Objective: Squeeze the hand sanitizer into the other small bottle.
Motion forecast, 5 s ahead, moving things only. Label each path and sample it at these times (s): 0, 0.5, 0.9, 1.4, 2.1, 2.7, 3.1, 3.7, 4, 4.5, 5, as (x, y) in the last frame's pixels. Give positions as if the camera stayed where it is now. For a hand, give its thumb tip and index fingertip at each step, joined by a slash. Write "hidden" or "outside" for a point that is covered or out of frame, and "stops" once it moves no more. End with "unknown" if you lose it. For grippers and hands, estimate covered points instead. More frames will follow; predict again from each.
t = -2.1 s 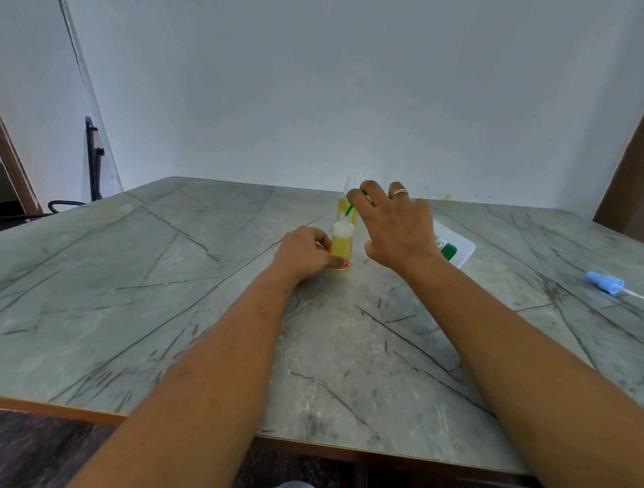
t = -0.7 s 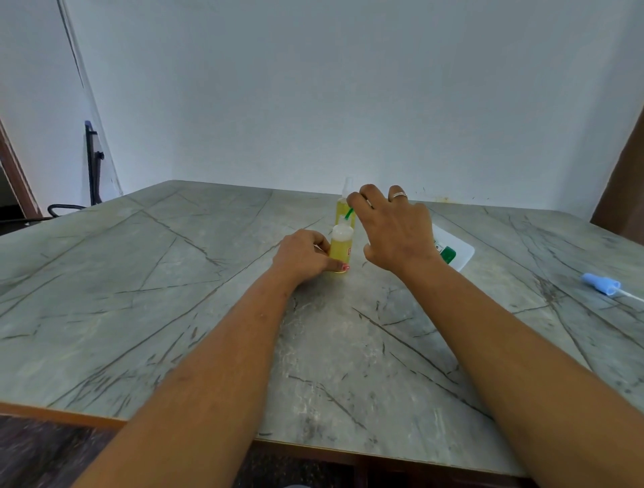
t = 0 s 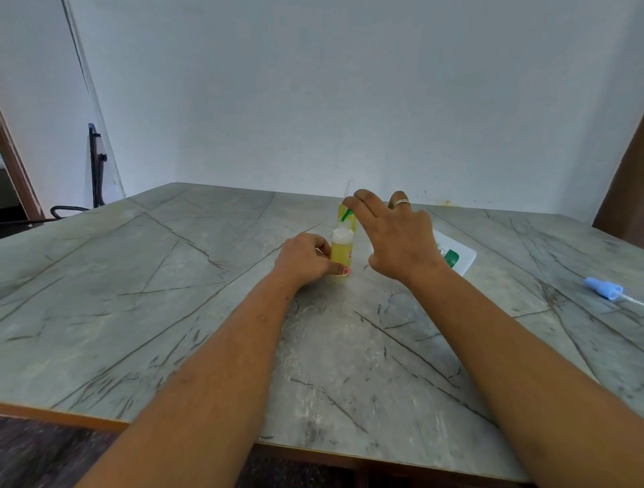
white sanitizer bottle with green pump: (432, 241) (435, 244) (433, 242) (433, 240) (433, 239) (430, 240) (431, 240) (431, 240) (431, 240) (437, 239) (413, 235)
right hand: (377, 252)/(353, 198) (384, 250)/(357, 197) (381, 249)/(363, 201) (381, 247)/(362, 201) (380, 246)/(359, 197) (378, 247)/(355, 199) (379, 247)/(357, 199) (378, 248)/(355, 199) (376, 246)/(359, 201) (379, 242)/(363, 191) (385, 209)/(436, 150)

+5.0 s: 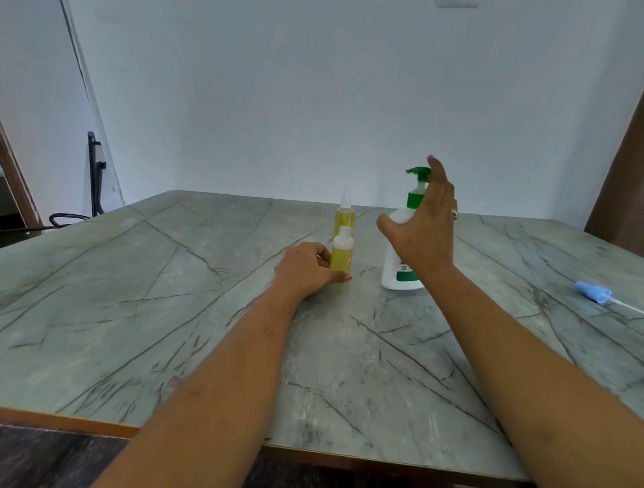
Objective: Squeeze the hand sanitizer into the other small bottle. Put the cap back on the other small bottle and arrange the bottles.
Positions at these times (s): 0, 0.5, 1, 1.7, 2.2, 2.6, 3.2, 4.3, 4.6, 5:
white sanitizer bottle with green pump: (406, 241) (404, 240) (405, 236) (396, 230) stops
blue spray cap with dip tube: (594, 292) (594, 292) (594, 292) (594, 292) hidden hidden hidden (359, 185) (345, 214) (342, 222)
left hand: (352, 273)/(331, 262) (359, 264)/(335, 245) (361, 253)/(332, 232) (364, 253)/(326, 210) (396, 280)/(395, 246) (370, 257)/(361, 246) (364, 250)/(327, 231) (354, 255)/(337, 239) stops
right hand: (379, 216)/(428, 160) (373, 234)/(431, 177) (373, 244)/(407, 225) (375, 271)/(411, 231) (568, 290)/(576, 264) (566, 288)/(549, 284) (394, 249)/(392, 237) (354, 198)/(357, 172) (344, 223)/(335, 199) (345, 224)/(335, 211)

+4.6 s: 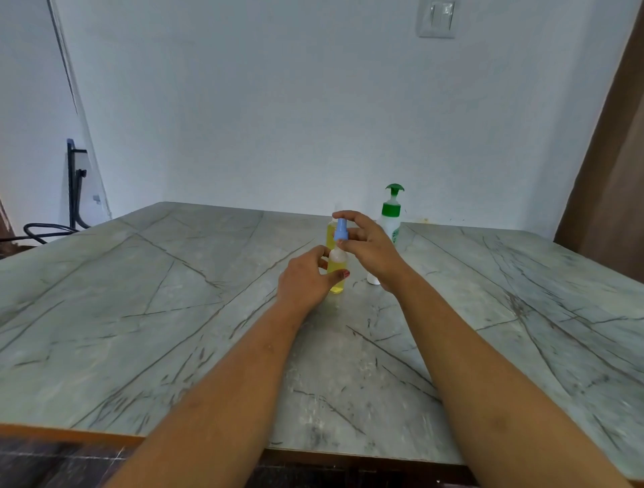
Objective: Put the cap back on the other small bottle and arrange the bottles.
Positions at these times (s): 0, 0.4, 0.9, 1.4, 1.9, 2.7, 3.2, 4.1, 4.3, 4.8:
small clear bottle of yellow liquid: (337, 269) (336, 270) (337, 270) (336, 269) (339, 272) (343, 273) (342, 273) (338, 270) (338, 268) (306, 254)
blue spray cap with dip tube: (341, 230) (338, 238) (341, 236) (340, 236) (344, 241) (346, 240) (347, 240) (344, 239) (350, 238) (306, 227)
left hand: (347, 267)/(333, 254) (346, 265)/(331, 252) (347, 265)/(331, 250) (345, 265)/(333, 250) (345, 270)/(341, 250) (350, 266)/(338, 252) (351, 266)/(337, 249) (348, 263)/(332, 247) (350, 267)/(333, 245) (314, 250)/(302, 240)
right hand: (339, 238)/(331, 215) (340, 239)/(331, 226) (334, 251)/(328, 227) (332, 245)/(334, 221) (342, 249)/(335, 226) (331, 249)/(341, 229) (338, 254)/(335, 229) (331, 244)/(335, 239) (335, 240)/(347, 237) (364, 261)/(410, 217)

